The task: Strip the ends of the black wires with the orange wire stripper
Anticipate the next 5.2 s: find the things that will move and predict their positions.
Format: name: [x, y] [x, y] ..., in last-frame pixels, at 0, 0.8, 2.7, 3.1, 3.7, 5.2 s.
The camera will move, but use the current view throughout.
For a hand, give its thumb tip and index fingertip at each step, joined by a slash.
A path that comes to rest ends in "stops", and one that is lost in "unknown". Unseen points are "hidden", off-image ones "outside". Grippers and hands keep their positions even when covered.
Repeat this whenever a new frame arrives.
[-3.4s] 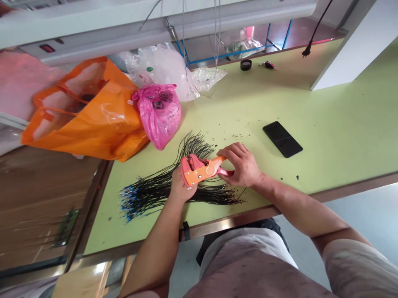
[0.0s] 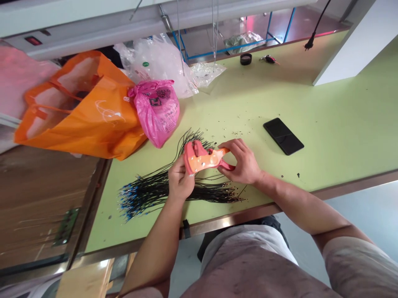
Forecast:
orange wire stripper: [205, 159] [218, 141] [201, 167] [200, 169] [201, 170] [236, 126]
small bunch of black wires: [168, 172] [167, 173] [171, 172] [171, 173] [171, 174] [177, 185]
left hand: [196, 159]/[197, 163] [194, 156]/[196, 161] [205, 165]/[200, 175] unknown
right hand: [217, 163]/[218, 149] [218, 156]/[223, 142] [215, 167]/[213, 154] [212, 167]/[212, 154] [213, 166]/[217, 160] [224, 143]/[232, 141]

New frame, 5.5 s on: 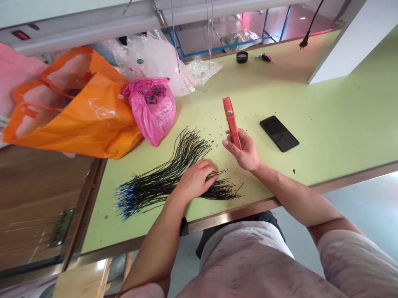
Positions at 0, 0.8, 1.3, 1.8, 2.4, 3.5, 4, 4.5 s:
orange wire stripper: [232, 124] [220, 135] [220, 139] [226, 134] [221, 139] [221, 138] [211, 152] [214, 160]
left hand: [218, 175]/[217, 175] [207, 158]/[205, 159] [213, 162]/[211, 163] [212, 161]/[210, 163] [213, 163]/[211, 164] [214, 163]/[212, 165] [204, 154]/[202, 156] [205, 157]/[204, 159]
right hand: [220, 141]/[229, 138] [220, 155]/[221, 146] [216, 162]/[217, 152] [217, 156]/[220, 148] [215, 162]/[217, 152] [215, 162]/[217, 153] [216, 172]/[214, 164] [218, 169]/[213, 159]

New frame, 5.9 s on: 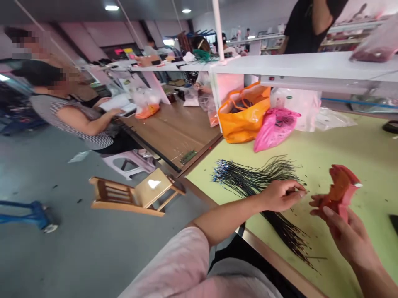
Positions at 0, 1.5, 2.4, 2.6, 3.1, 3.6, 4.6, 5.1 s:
orange wire stripper: [341, 192] [312, 193] [323, 196] [322, 195] [322, 194] [300, 191] [291, 194] [290, 197]
left hand: [307, 196]/[307, 194] [295, 187]/[289, 187] [307, 190]/[297, 189] [309, 192]/[298, 189] [307, 188]/[299, 189] [302, 190]/[285, 184] [299, 201]/[286, 189] [297, 192]/[284, 188]
right hand: [323, 206]/[317, 200] [311, 206]/[316, 195] [311, 204]/[322, 196] [312, 204]/[323, 195] [312, 204]/[320, 194] [306, 206]/[314, 194] [304, 209]/[314, 193] [303, 209]/[315, 191]

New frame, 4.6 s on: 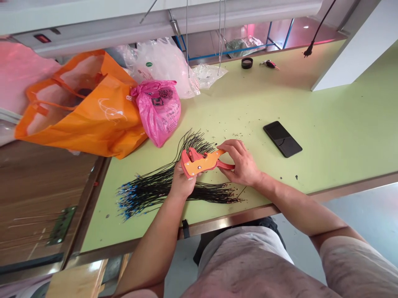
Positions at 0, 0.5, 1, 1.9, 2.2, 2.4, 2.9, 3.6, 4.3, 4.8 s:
orange wire stripper: [203, 163] [202, 166] [203, 168] [203, 169] [204, 170] [205, 170] [206, 167] [204, 170] [204, 171] [207, 172]
left hand: [208, 165]/[198, 162] [198, 162]/[195, 162] [194, 157]/[197, 163] [189, 159]/[199, 164] [188, 159]/[200, 164] [190, 163]/[201, 164] [200, 167]/[203, 164] [195, 162]/[201, 164] [189, 160]/[199, 164] [197, 167]/[201, 167]
right hand: [219, 165]/[216, 149] [218, 167]/[215, 147] [217, 168]/[216, 150] [216, 167]/[218, 149] [216, 167]/[218, 151] [216, 166]/[220, 154] [216, 167]/[221, 154] [216, 167]/[218, 149] [216, 167]/[220, 153] [216, 167]/[227, 163]

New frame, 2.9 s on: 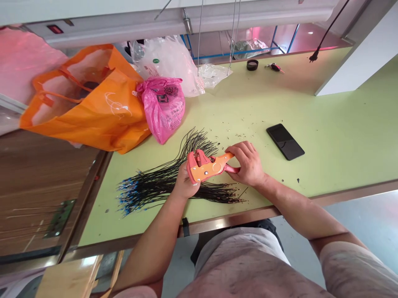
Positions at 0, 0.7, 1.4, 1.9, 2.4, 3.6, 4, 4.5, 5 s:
left hand: [204, 166]/[206, 163] [199, 160]/[203, 163] [193, 158]/[202, 163] [201, 165]/[204, 166] [198, 157]/[202, 161] [207, 168]/[205, 166] [215, 168]/[209, 168] [197, 158]/[201, 165] [213, 168]/[208, 167]
right hand: [219, 166]/[225, 154] [219, 166]/[222, 149] [219, 166]/[223, 152] [219, 166]/[230, 163] [219, 165]/[222, 150] [220, 164]/[223, 148] [221, 163]/[224, 148] [220, 164]/[223, 149] [221, 164]/[229, 155]

